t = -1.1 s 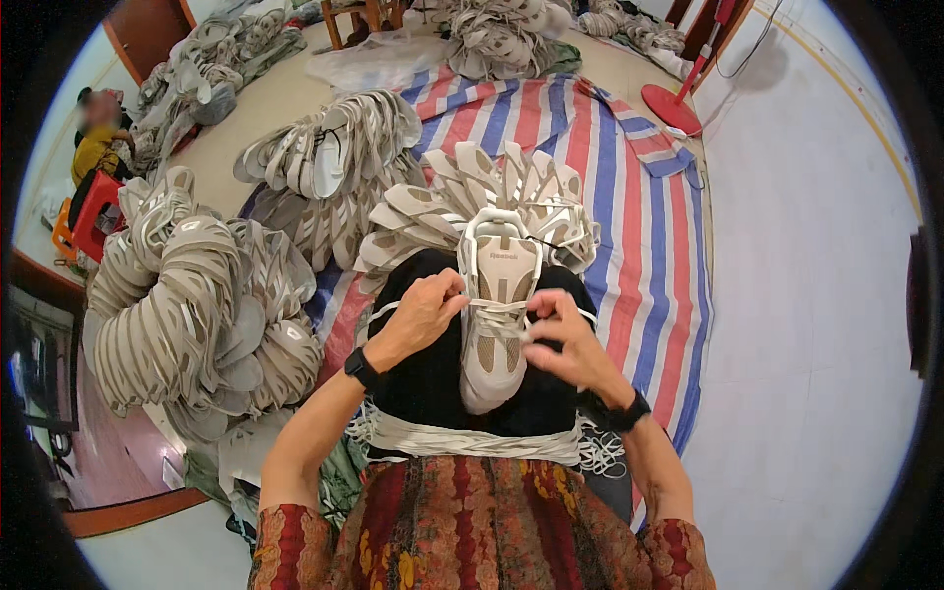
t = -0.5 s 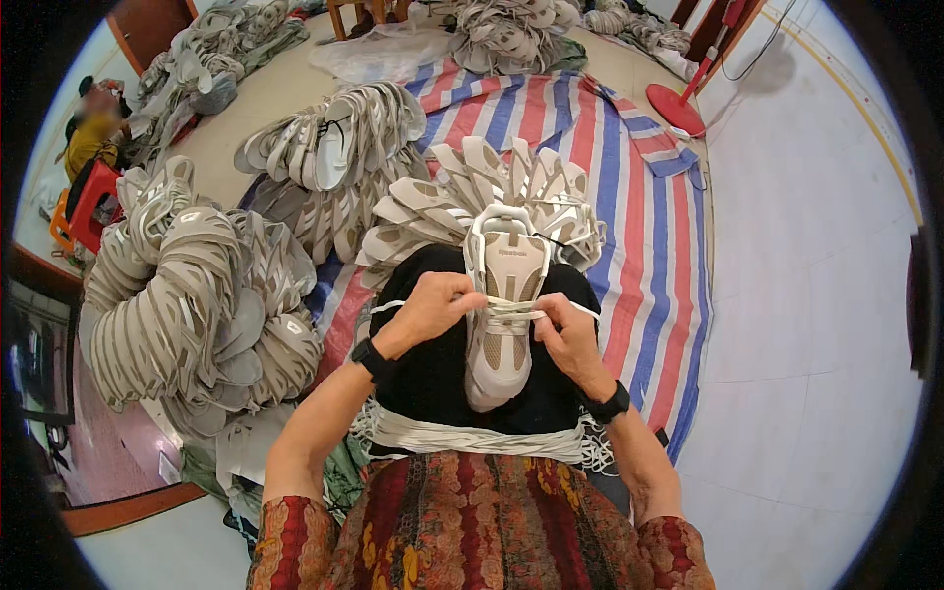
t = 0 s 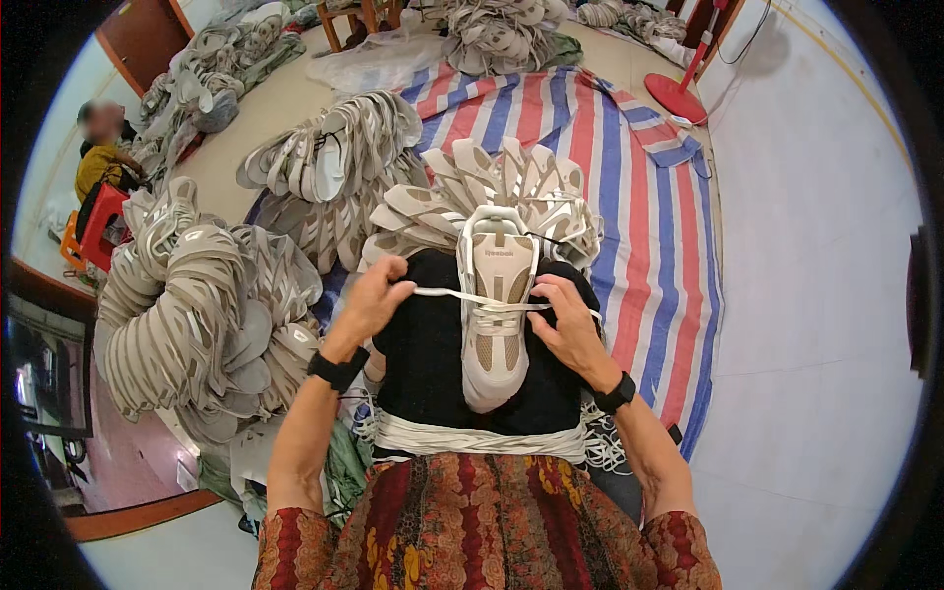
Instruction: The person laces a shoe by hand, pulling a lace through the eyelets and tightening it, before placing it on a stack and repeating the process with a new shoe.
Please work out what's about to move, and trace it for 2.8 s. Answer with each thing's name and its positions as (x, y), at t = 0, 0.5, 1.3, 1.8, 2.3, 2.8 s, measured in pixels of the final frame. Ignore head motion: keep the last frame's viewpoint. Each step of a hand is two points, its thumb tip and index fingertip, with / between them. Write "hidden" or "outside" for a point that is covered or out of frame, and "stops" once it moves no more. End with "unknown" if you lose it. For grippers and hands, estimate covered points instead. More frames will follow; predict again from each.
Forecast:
white shoelace: (494, 305) (497, 312) (501, 314) (505, 319) (499, 311) (514, 324)
left hand: (406, 281)/(400, 272) (471, 297)/(460, 299) (166, 394)/(170, 402) (125, 425)/(122, 407) (331, 281)/(321, 253) (523, 287)/(524, 282)
right hand: (532, 309)/(540, 289) (520, 318)/(525, 321) (798, 325)/(800, 332) (856, 371)/(858, 371) (573, 308)/(565, 296) (535, 305)/(532, 303)

